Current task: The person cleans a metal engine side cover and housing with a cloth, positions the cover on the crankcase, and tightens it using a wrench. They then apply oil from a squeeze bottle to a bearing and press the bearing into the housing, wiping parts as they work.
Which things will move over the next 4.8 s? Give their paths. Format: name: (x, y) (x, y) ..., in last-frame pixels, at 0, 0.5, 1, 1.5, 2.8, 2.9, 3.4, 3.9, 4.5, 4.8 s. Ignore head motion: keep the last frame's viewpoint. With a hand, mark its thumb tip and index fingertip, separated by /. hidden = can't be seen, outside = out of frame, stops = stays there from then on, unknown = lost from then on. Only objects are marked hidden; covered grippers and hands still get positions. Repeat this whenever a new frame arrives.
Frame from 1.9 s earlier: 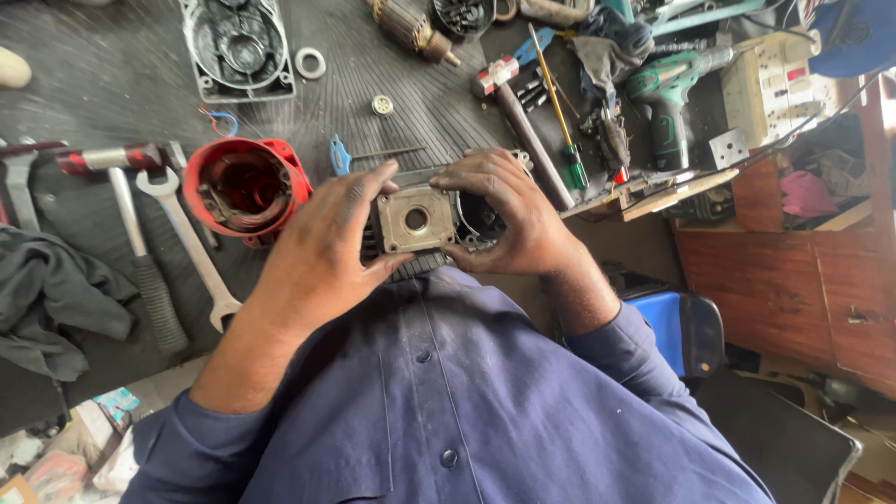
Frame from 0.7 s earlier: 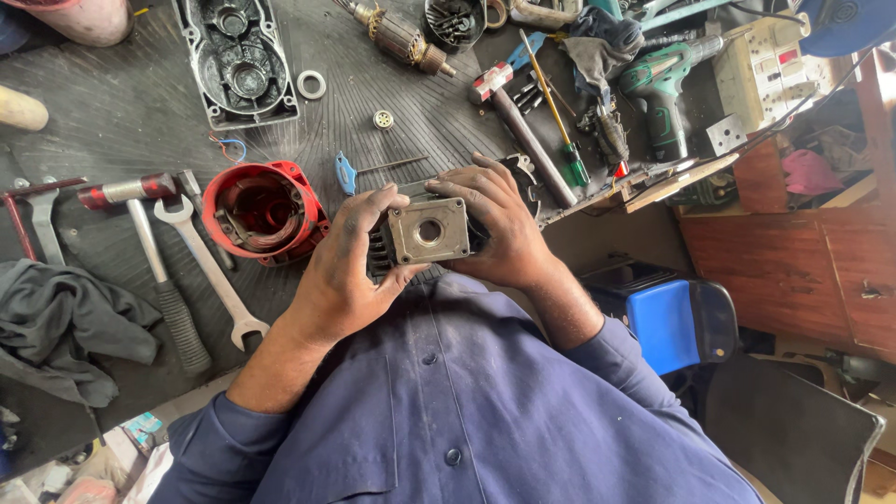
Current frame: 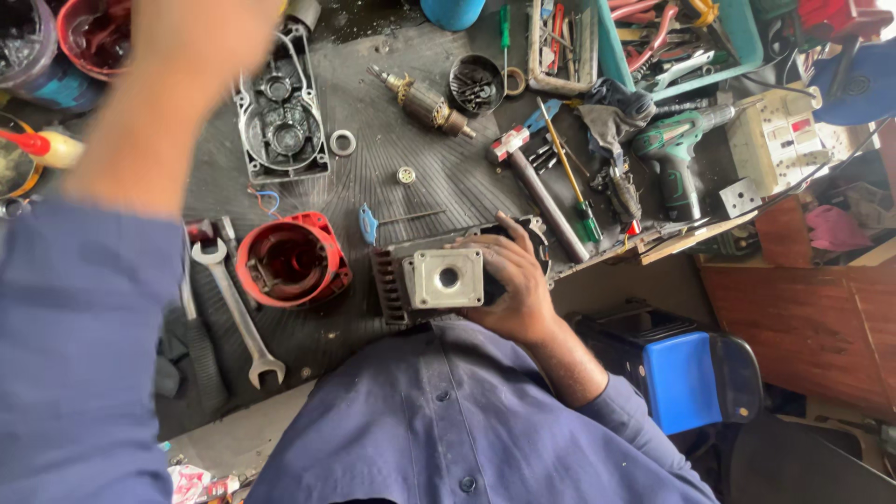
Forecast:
square metal cover with round hole: (448, 277) (469, 269) (484, 286) (518, 326) (544, 311) (542, 306) (535, 281) (448, 275) (443, 271) (435, 276)
translucent plastic squeeze bottle: hidden hidden (413, 131) hidden (454, 285) (459, 284) (423, 358) (370, 364) (355, 364) (362, 361)
small yellowish bottle cap: hidden hidden hidden hidden (452, 283) (456, 284) (404, 377) (362, 379) (344, 379) (351, 374)
right hand: (448, 302)/(456, 254) (452, 302)/(490, 242) (473, 309)/(481, 256) (509, 340)/(509, 294) (531, 329)/(530, 287) (526, 324)/(526, 279) (522, 311)/(526, 250) (444, 304)/(453, 235) (444, 304)/(446, 255) (449, 304)/(443, 254)

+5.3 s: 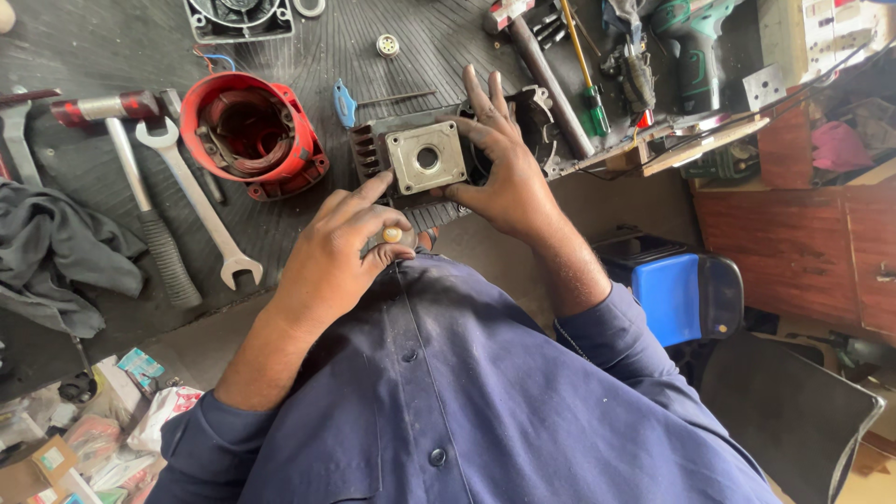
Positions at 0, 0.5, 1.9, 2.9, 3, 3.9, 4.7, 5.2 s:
translucent plastic squeeze bottle: (392, 242) (385, 236) (311, 236) (372, 317) (378, 327) (316, 273) (340, 292) (360, 301)
small yellowish bottle cap: (392, 235) (380, 230) (300, 232) hidden hidden (285, 278) hidden hidden
left hand: (413, 252)/(400, 223) (403, 250)/(387, 218) (311, 244)/(304, 213) (363, 340)/(357, 309) (365, 360)/(357, 331) (318, 287)/(293, 250) (270, 224)/(279, 207) (291, 244)/(283, 224)
right hand: (440, 197)/(443, 112) (453, 181)/(410, 87) (460, 185)/(421, 68) (402, 346)/(345, 242) (389, 362)/(338, 303) (298, 289)/(299, 251) (323, 316)/(311, 258) (333, 324)/(328, 271)

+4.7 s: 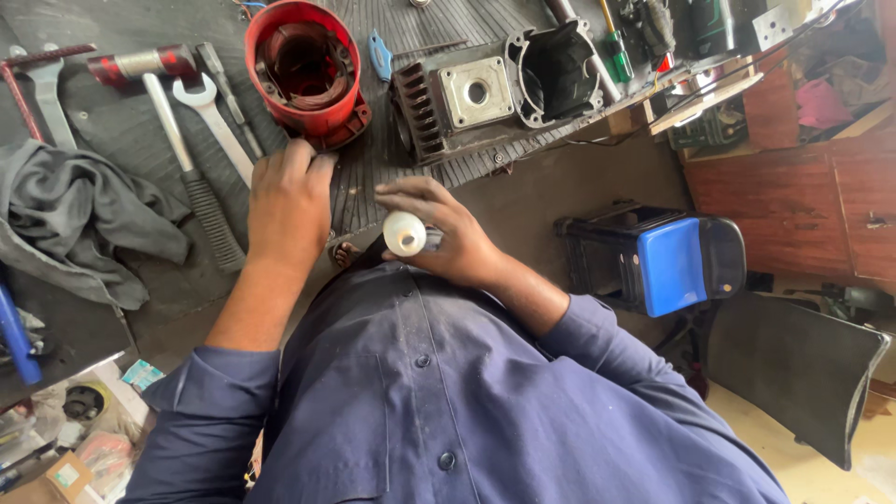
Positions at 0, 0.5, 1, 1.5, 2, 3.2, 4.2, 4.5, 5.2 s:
square metal cover with round hole: (476, 92) (476, 92) (476, 92) (478, 94) (487, 90) (552, 22) outside (566, 9) (568, 15)
translucent plastic squeeze bottle: (405, 234) (429, 238) (394, 209) (420, 150) (462, 131) (532, 91) (508, 76) stops
left hand: (321, 178)/(330, 159) (348, 194)/(341, 171) (426, 230)/(394, 165) (449, 173)/(421, 123) (496, 145)/(458, 98) (571, 109)/(527, 47) (528, 102)/(500, 42) stops
right hand: (388, 261)/(377, 198) (401, 266)/(398, 208) (425, 273)/(422, 138) (508, 124)/(486, 52) (516, 115)/(498, 39) (574, 68)/outside (590, 32)/outside (591, 48)/outside (593, 48)/outside

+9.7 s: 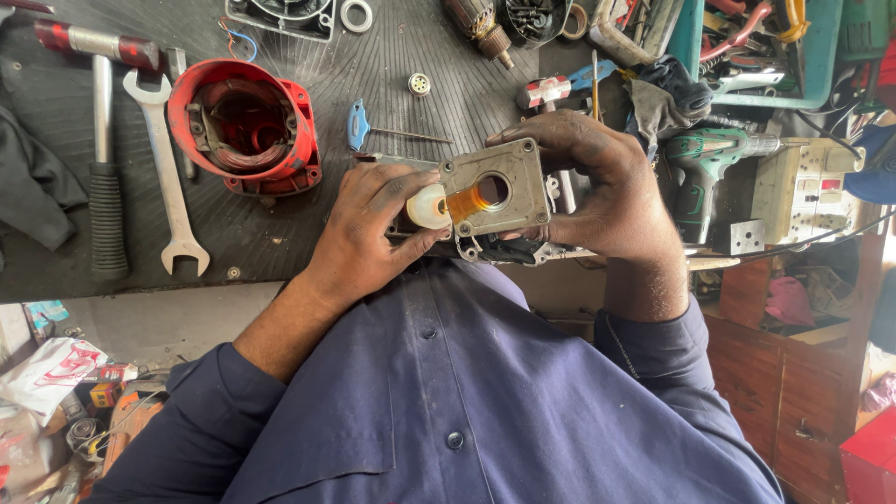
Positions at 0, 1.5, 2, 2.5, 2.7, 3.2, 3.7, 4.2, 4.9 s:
right hand: (507, 236)/(512, 135) (511, 237)/(516, 136) (509, 237)/(514, 137) (508, 237)/(515, 137) (508, 238)/(513, 139) (509, 235)/(514, 139) (511, 230)/(512, 133) (509, 233)/(508, 132) (524, 216)/(507, 129)

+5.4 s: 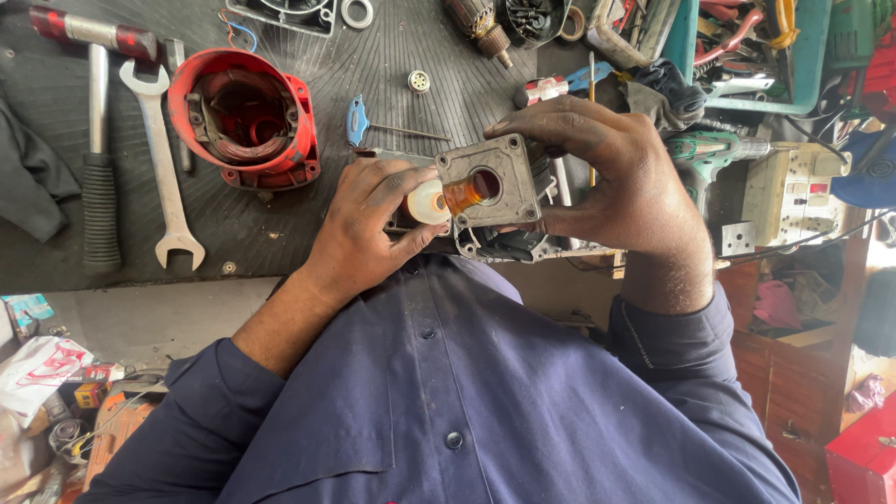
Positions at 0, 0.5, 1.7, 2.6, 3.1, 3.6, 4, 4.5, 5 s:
square metal cover with round hole: (487, 183) (486, 183) (482, 186) (497, 182) stops
right hand: (532, 212)/(509, 122) (538, 212)/(509, 123) (540, 215)/(503, 126) (518, 199)/(506, 121) (524, 208)/(516, 112) (531, 199)/(514, 114) (548, 192)/(514, 114) (554, 188)/(519, 114) (544, 195)/(511, 120)

